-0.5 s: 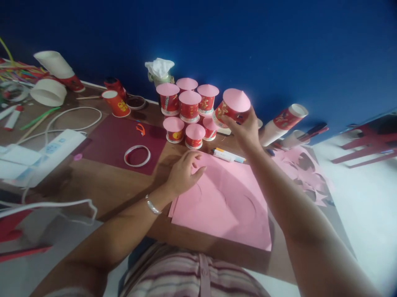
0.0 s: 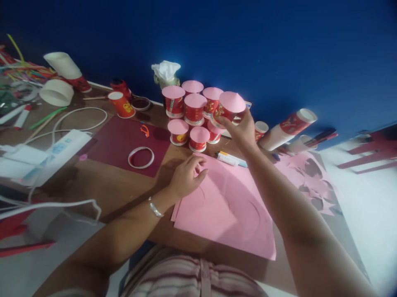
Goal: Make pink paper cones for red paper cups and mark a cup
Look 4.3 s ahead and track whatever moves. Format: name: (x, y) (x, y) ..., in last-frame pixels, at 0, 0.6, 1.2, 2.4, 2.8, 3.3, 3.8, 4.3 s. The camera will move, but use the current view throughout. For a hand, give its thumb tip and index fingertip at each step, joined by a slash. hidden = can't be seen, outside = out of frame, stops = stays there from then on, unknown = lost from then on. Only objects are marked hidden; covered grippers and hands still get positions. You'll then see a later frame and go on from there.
red paper cup with pink cone roof: (229, 109) (224, 111) (220, 115) (213, 116) (213, 117) (221, 113) (210, 153) (182, 138)
left hand: (204, 170)/(205, 164) (205, 170)/(205, 172) (205, 172)/(205, 173) (205, 172)/(206, 175) (205, 172)/(205, 174) (205, 171)/(205, 174) (209, 169)/(197, 147) (193, 154)/(178, 141)
right hand: (217, 118)/(230, 106) (213, 120)/(225, 109) (212, 122)/(222, 116) (210, 126)/(222, 114) (208, 128)/(217, 112) (215, 123)/(224, 112) (202, 167)/(212, 146) (219, 146)/(224, 135)

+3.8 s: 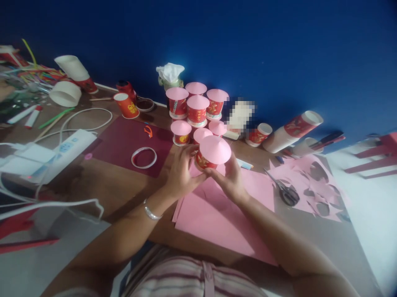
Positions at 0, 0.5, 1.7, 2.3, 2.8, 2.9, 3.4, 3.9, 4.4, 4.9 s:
red paper cup with pink cone roof: (213, 153) (185, 139) (167, 129) (171, 132) (175, 133) (176, 132) (187, 139) (218, 135) (224, 114) (220, 115)
left hand: (212, 170)/(200, 147) (196, 154)/(181, 142) (181, 144)/(163, 134) (184, 146)/(166, 135) (187, 148)/(170, 137) (188, 148)/(171, 137) (197, 154)/(181, 138) (206, 165)/(193, 139) (198, 160)/(197, 148) (197, 160)/(199, 152)
right hand: (205, 168)/(215, 147) (222, 148)/(227, 137) (217, 156)/(215, 153) (221, 133)/(221, 120) (220, 135)/(214, 123) (220, 136)/(214, 124) (199, 162)/(204, 138) (205, 145)/(216, 129) (213, 123)/(225, 117) (211, 124)/(222, 118)

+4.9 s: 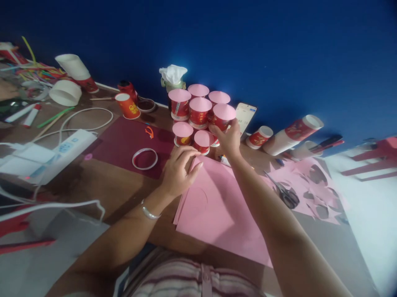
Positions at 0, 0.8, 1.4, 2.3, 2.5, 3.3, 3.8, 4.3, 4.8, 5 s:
left hand: (199, 163)/(201, 155) (200, 162)/(201, 157) (199, 163)/(201, 158) (210, 177)/(210, 178) (210, 178)/(210, 179) (210, 183)/(202, 189) stops
right hand: (212, 127)/(224, 121) (209, 128)/(224, 119) (219, 134)/(233, 120) (240, 182)/(236, 176) (240, 182)/(236, 175) (240, 183)/(236, 180) (240, 182)/(235, 181) (242, 179)/(239, 182) (285, 165)/(284, 158) (293, 153)/(294, 144)

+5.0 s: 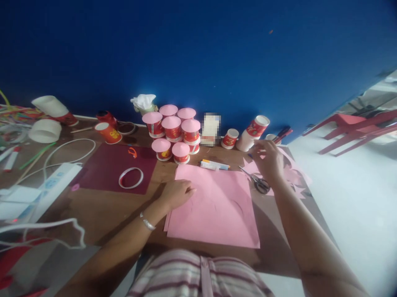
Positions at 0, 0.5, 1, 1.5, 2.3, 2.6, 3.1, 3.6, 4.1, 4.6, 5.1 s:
red paper cup with gold print: (230, 139) (230, 139) (229, 146) (219, 166) (209, 174) (211, 171) (227, 169) (213, 174) (201, 178) stops
red paper cup with gold print: hidden hidden hidden hidden hidden (196, 171) (191, 170) (196, 169) (238, 145) (230, 140) (229, 141)
left hand: (193, 188)/(186, 194) (205, 188)/(199, 192) (207, 188)/(201, 193) (211, 183)/(202, 162) (202, 186)/(197, 169) (196, 182)/(194, 178) (181, 181)/(179, 184) (185, 180)/(185, 183) (190, 182)/(191, 183) (188, 179)/(189, 181) (188, 181)/(189, 175)
right hand: (253, 148)/(253, 141) (231, 138)/(226, 131) (226, 149)/(233, 133) (220, 168)/(220, 160) (214, 174)/(219, 163) (214, 175)/(221, 166) (221, 174)/(229, 164) (210, 186)/(217, 162) (229, 151)/(239, 144) (230, 148)/(234, 144) (223, 170)/(221, 166)

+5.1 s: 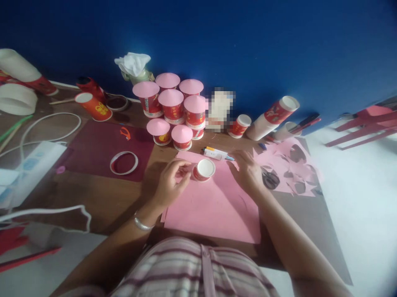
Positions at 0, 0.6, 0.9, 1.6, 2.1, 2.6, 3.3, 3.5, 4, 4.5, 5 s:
red paper cup with gold print: (203, 170) (203, 170) (203, 171) (213, 165) (217, 166) (224, 166) (196, 171) (194, 173) stops
left hand: (188, 172)/(190, 166) (186, 183)/(189, 168) (175, 186)/(178, 173) (169, 185)/(171, 188) (170, 187)/(171, 188) (171, 191)/(174, 191) (175, 193)/(181, 194) (176, 193)/(181, 194) (174, 192)/(178, 194) (171, 192)/(173, 194) (190, 185)/(188, 162)
right hand: (230, 161)/(226, 156) (212, 182)/(211, 158) (198, 182)/(203, 155) (205, 174)/(214, 150) (209, 176)/(219, 155) (215, 175)/(226, 151) (191, 181)/(198, 161) (189, 182)/(195, 162) (187, 185)/(194, 161) stops

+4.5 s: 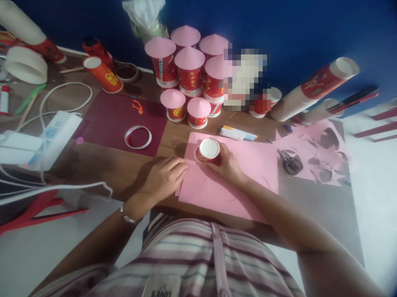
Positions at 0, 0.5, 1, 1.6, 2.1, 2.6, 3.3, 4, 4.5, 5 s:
left hand: (184, 168)/(187, 170) (204, 163)/(203, 138) (205, 160)/(202, 143) (191, 165)/(195, 142) (205, 170)/(208, 132) (212, 163)/(217, 139) (210, 160)/(215, 140) (207, 172)/(205, 128) (198, 170)/(198, 128) (194, 164)/(192, 136)
right hand: (201, 162)/(208, 140) (200, 162)/(206, 139) (231, 168)/(226, 153) (231, 169)/(225, 157) (228, 169)/(223, 156) (228, 168)/(222, 157) (228, 168)/(222, 158) (237, 160)/(233, 150) (254, 129)/(250, 131) (254, 133)/(250, 133)

